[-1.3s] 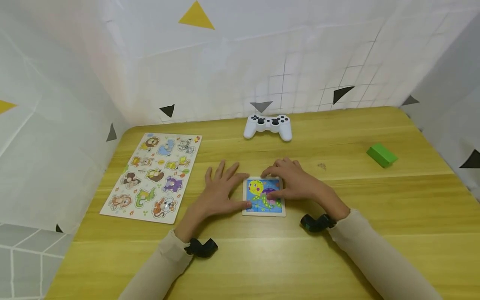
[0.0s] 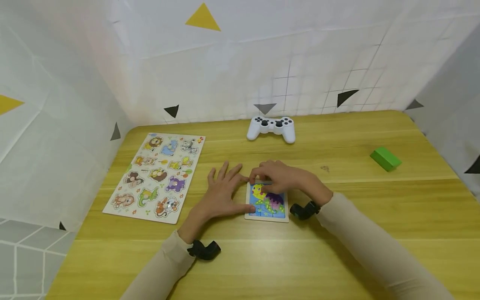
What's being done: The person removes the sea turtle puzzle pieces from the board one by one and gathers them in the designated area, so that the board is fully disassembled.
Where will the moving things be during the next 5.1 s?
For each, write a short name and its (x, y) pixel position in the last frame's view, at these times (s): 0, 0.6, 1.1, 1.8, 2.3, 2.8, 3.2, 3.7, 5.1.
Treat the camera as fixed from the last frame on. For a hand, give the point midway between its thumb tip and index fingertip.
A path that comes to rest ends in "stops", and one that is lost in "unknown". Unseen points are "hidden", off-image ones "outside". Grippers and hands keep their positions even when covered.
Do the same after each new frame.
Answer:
puzzle piece with yellow turtle face: (257, 189) (257, 189) (257, 189) (257, 189) (258, 189) (258, 189) (258, 188) (257, 187) (266, 164)
left hand: (258, 193) (256, 198) (255, 204) stops
right hand: (262, 188) (263, 188) (263, 187) (264, 186) (265, 186) (265, 186) (265, 186) (263, 186) (268, 163)

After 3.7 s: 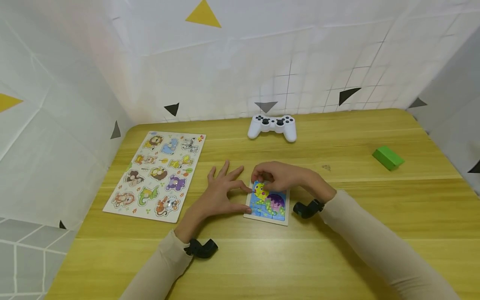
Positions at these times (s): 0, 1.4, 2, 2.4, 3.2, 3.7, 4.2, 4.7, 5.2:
puzzle piece with yellow turtle face: (258, 186) (267, 162) (261, 158) (258, 156) (254, 154) stops
right hand: (264, 185) (269, 162) (264, 158) (262, 156) (259, 153) (258, 151) (263, 151) (271, 183) (271, 188)

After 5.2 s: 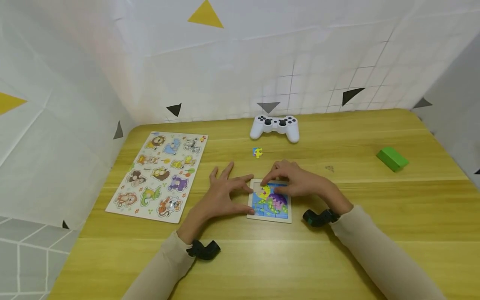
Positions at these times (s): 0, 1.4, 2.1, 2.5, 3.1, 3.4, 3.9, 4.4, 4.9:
yellow and blue puzzle piece: (269, 189) (269, 189) (270, 189) (269, 188) (268, 188) (268, 189) (268, 189) (269, 187) (271, 175)
right hand: (273, 189) (270, 193) (270, 193) (271, 186) (270, 189) (271, 189) (272, 187) (272, 185) (277, 173)

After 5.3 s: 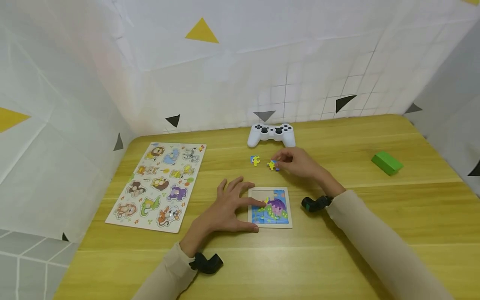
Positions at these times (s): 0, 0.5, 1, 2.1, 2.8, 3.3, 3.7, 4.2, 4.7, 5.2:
right hand: (279, 163) (277, 165) (274, 162) (275, 158) (285, 177) (283, 196) (283, 199) stops

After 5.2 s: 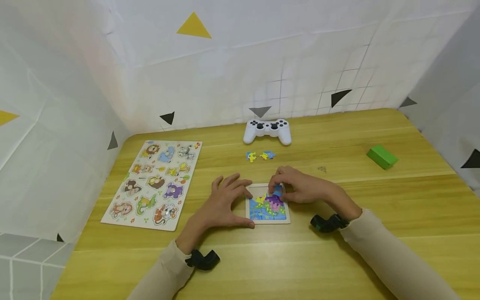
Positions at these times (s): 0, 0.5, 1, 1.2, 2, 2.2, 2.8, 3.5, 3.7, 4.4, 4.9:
blue puzzle piece with purple patch: (277, 191) (277, 191) (276, 191) (275, 191) (281, 177) (287, 171) (289, 160) (288, 156) stops
right hand: (281, 196) (279, 191) (279, 193) (279, 193) (286, 179) (292, 172) (295, 160) (292, 157) (292, 157) stops

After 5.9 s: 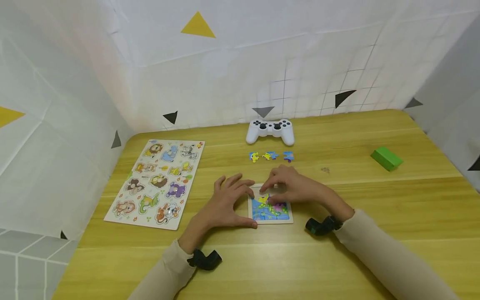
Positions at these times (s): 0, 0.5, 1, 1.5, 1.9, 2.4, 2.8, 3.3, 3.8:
blue puzzle piece with yellow corner: (259, 203) (259, 203) (260, 202) (259, 201) (259, 201) (258, 201) (257, 198) (260, 181) (257, 171)
left hand: (260, 212) (261, 209) (261, 201) unknown
right hand: (270, 199) (266, 204) (267, 204) (267, 203) (265, 203) (263, 202) (262, 198) (266, 181) (264, 171)

